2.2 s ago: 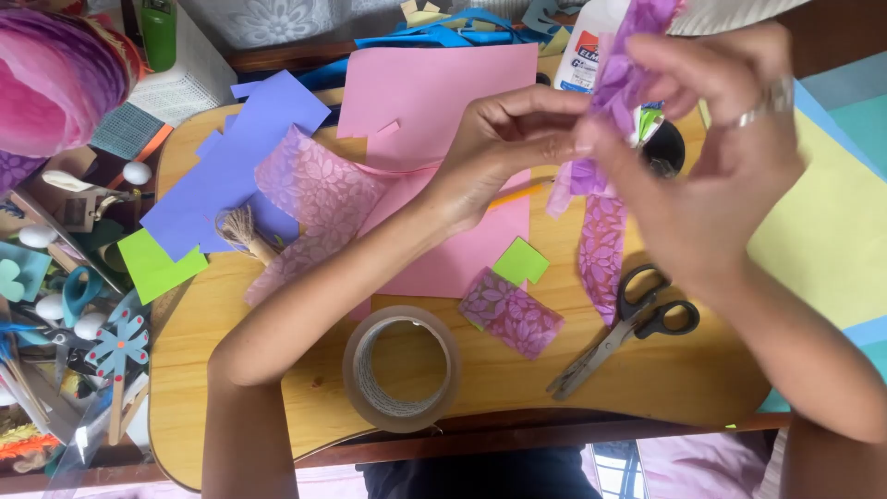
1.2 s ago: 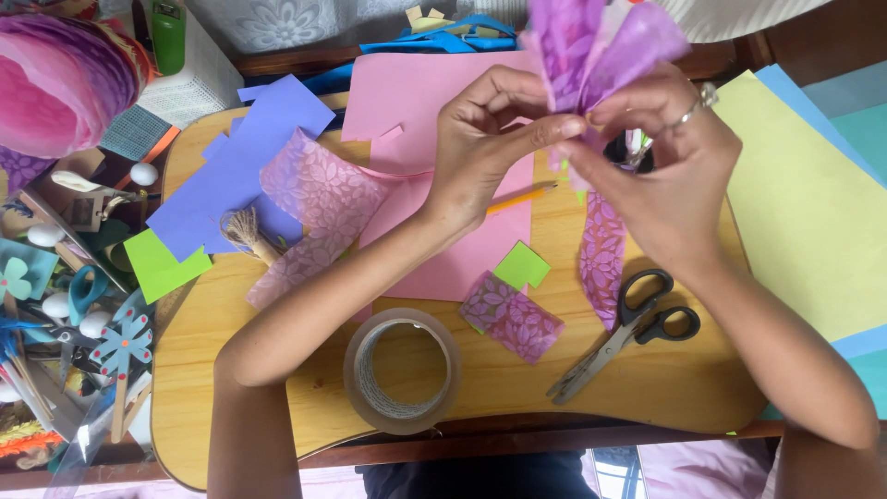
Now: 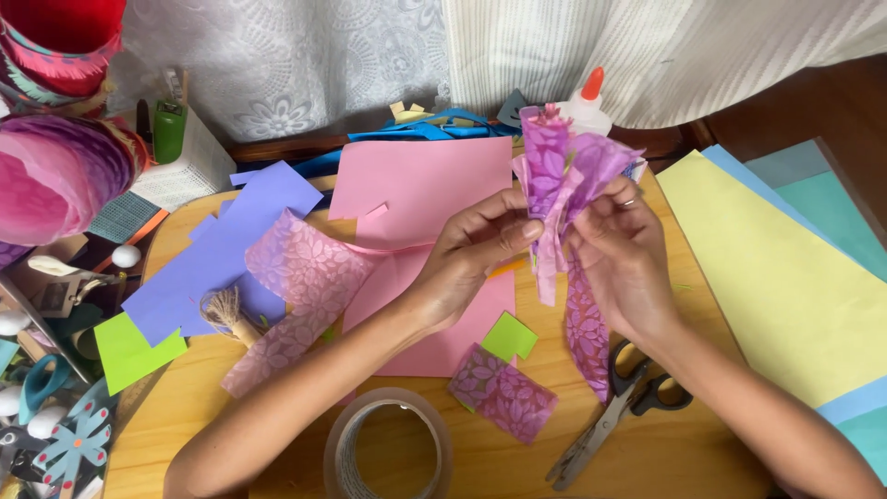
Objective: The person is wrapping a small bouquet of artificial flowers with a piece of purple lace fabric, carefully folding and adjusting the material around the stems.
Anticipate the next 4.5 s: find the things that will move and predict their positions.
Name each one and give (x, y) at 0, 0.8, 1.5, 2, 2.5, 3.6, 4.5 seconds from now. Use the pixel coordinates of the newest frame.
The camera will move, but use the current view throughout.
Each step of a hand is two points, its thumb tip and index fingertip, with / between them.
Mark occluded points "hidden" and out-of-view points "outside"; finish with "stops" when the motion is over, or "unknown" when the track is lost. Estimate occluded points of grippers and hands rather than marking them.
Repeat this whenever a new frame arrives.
small pink flower bouquet in lace wrap: (546, 194) (518, 177) (410, 119) (520, 165) (551, 201) (464, 147) (461, 163)
purple lace fabric strip: (593, 173) (573, 180) (630, 125) (501, 277) stops
left hand: (538, 231)/(554, 210) (510, 196)/(530, 183) (407, 138)/(421, 96) (508, 202)/(523, 178) (535, 242)/(544, 201) (456, 160)/(467, 142) (454, 164)/(464, 144)
right hand: (576, 209)/(589, 200) (606, 202)/(606, 204) (643, 156)/(638, 159) (577, 224)/(586, 210) (551, 237)/(556, 227) (652, 231)/(641, 221) (684, 251)/(647, 240)

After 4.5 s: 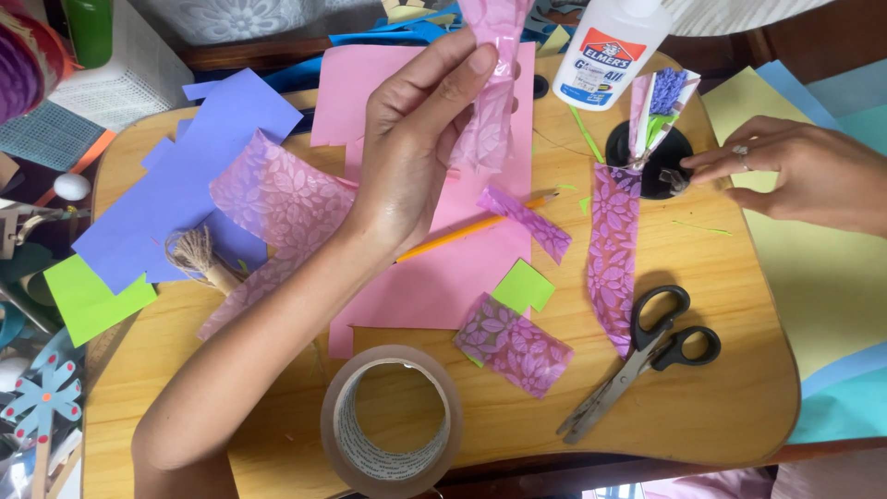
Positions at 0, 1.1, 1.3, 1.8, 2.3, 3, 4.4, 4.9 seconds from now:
small pink flower bouquet in lace wrap: (492, 67) (504, 71) (516, 105) (498, 116) (471, 93) (572, 102) (699, 119) (625, 141)
purple lace fabric strip: (525, 222) (625, 130) (608, 160) (594, 159) (595, 168) (693, 161) (539, 111) (586, 144)
left hand: (482, 68)/(496, 38) (575, 158)/(565, 117) (576, 163)/(574, 140) (580, 174)/(582, 155) (581, 176)/(579, 98) (541, 157)/(569, 117) (526, 123)/(549, 114) (576, 186)/(586, 149)
right hand: (728, 190)/(686, 176) (630, 154)/(638, 133) (611, 176)/(642, 153) (637, 204)/(614, 166) (594, 209)/(601, 182) (637, 201)/(635, 179) (688, 142)/(676, 160) (612, 178)/(637, 160)

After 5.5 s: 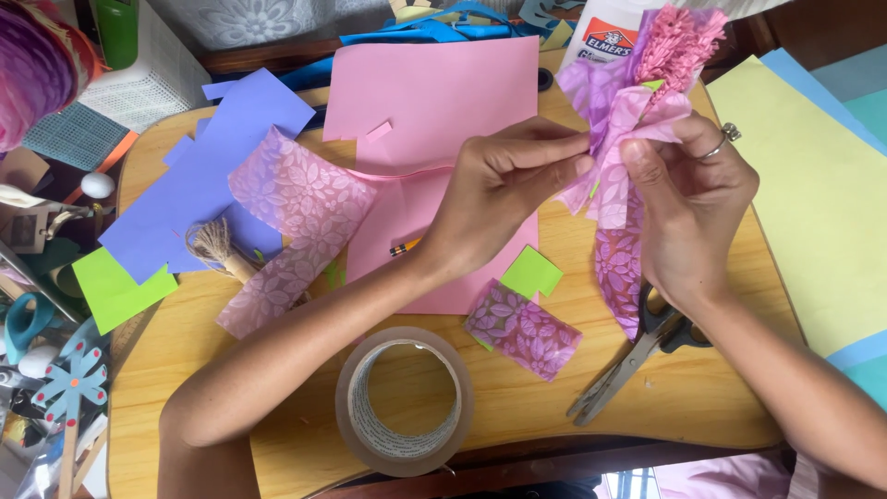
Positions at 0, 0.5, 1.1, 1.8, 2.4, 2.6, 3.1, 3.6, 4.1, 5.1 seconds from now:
small pink flower bouquet in lace wrap: (642, 114) (631, 131) (639, 123) (633, 139) (631, 137) (627, 137) (626, 136) (637, 128) (632, 192) (665, 274)
purple lace fabric strip: (593, 111) (573, 122) (601, 118) (592, 118) (590, 114) (587, 114) (599, 101) (610, 96) (639, 157) (687, 254)
left hand: (583, 172)/(600, 140) (584, 181)/(588, 146) (561, 166)/(597, 105) (582, 184)/(586, 145) (581, 185)/(584, 152) (584, 188)/(587, 156) (581, 174)/(601, 146) (574, 168)/(593, 134) (556, 174)/(582, 169) (605, 236)/(627, 244)
right hand: (629, 145)/(646, 137) (609, 161)/(626, 146) (618, 153)/(639, 139) (605, 173)/(623, 153) (607, 167)/(626, 146) (605, 167)/(624, 157) (597, 166)/(621, 151) (581, 179)/(607, 151) (729, 182)/(711, 152) (774, 163)/(765, 159)

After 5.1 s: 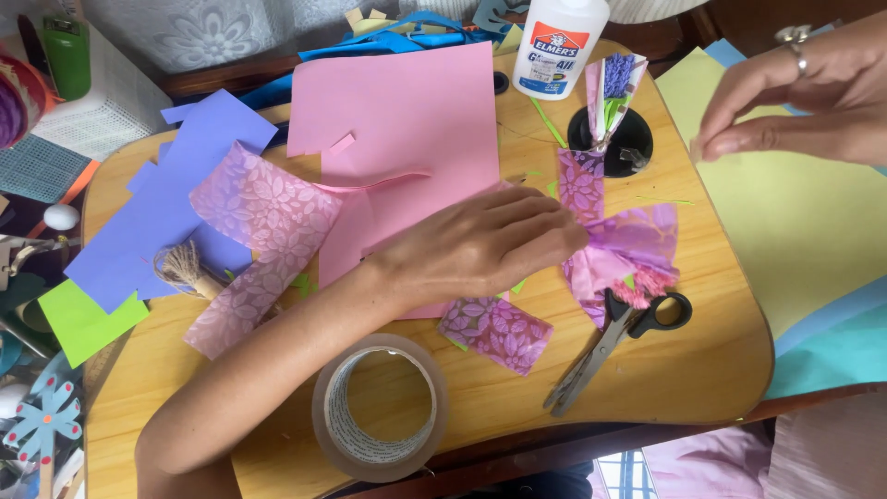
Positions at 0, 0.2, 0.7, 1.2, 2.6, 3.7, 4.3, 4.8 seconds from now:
small pink flower bouquet in lace wrap: (617, 263) (621, 290) (614, 317) (598, 310) (553, 278) (569, 228) (559, 233) (553, 235)
purple lace fabric strip: (635, 243) (639, 273) (644, 303) (621, 302) hidden (590, 184) (582, 195) (571, 196)
left hand: (560, 231)/(578, 237) (574, 248)/(569, 269) (554, 256)/(577, 280) (542, 251)/(595, 267) (484, 226)/(554, 225) (474, 201)/(574, 158) (511, 228)/(521, 185) (506, 229)/(509, 183)
right hand: (708, 150)/(701, 147) (663, 201)/(647, 207) (607, 281)/(615, 290) (574, 288)/(593, 278) (536, 268)/(500, 265) (554, 215)/(563, 210) (539, 220)/(531, 211) (545, 236)/(528, 226)

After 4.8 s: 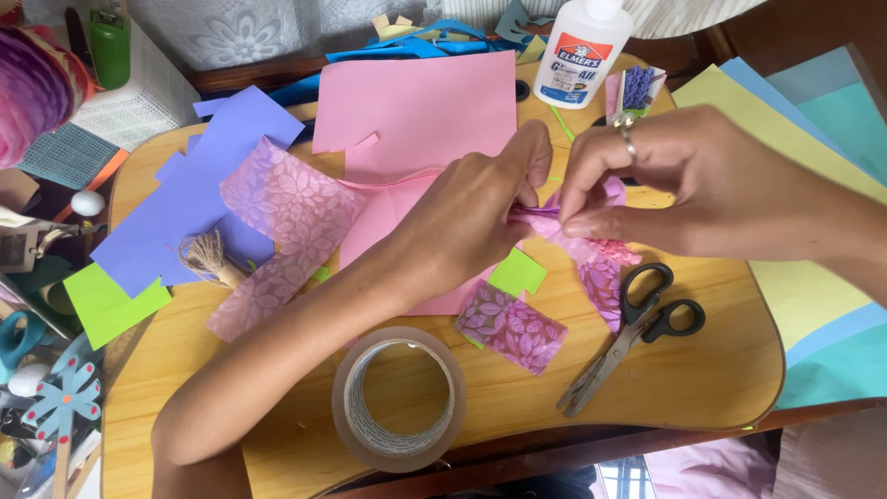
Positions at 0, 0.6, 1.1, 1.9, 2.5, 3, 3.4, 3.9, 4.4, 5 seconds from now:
small pink flower bouquet in lace wrap: (579, 236) (580, 242) (584, 228) (606, 225) (588, 198) (585, 199) (595, 206) (604, 197) (616, 195) (620, 233)
purple lace fabric strip: (599, 198) (599, 198) (596, 191) (606, 197) (585, 181) (584, 186) (584, 174) (638, 194) (649, 194) (655, 237)
left hand: (529, 230)/(538, 184) (533, 233)/(547, 188) (501, 216)/(550, 185) (557, 192)/(568, 215) (513, 183)/(545, 207) (502, 194)/(548, 200) (586, 185)/(572, 206) (593, 230)/(568, 246) (591, 201)/(592, 206) (605, 265)/(569, 281)
right hand: (574, 234)/(557, 225) (560, 234)/(556, 224) (556, 238)/(542, 145) (640, 223)/(628, 202) (589, 214)/(602, 178) (588, 219)/(595, 191) (612, 189)/(604, 192) (610, 190)/(610, 183) (597, 206)/(599, 185) (627, 203)/(622, 212)

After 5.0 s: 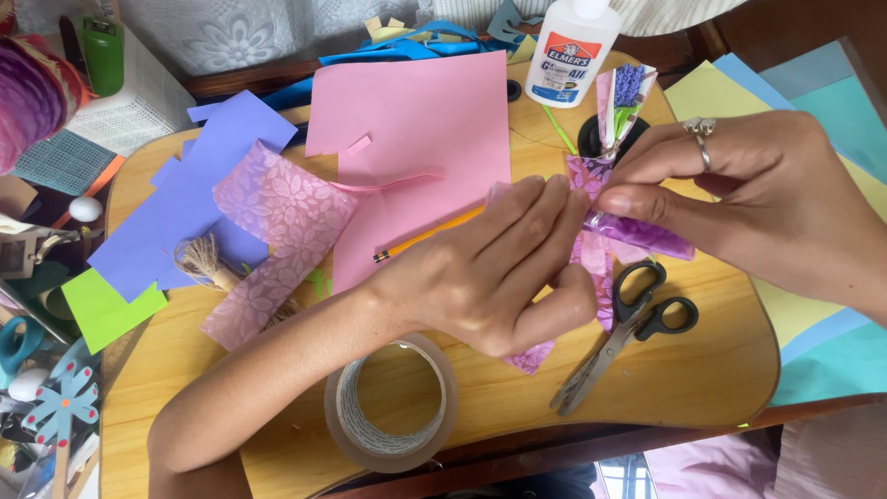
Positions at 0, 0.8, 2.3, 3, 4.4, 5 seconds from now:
small pink flower bouquet in lace wrap: (603, 233) (610, 235) (612, 311) (619, 307) (610, 280) (602, 275)
purple lace fabric strip: (638, 236) (645, 240) (659, 342) (662, 333) (627, 295) (623, 289)
left hand: (586, 265)/(551, 281) (584, 295)/(553, 293) (551, 390)/(523, 389) (564, 394)/(532, 384) (595, 347)/(580, 338) (594, 329)/(584, 321)
right hand: (612, 203)/(607, 212) (624, 199)/(603, 192) (619, 309)/(580, 303) (636, 301)/(629, 293) (635, 271)/(636, 266) (643, 257)/(624, 251)

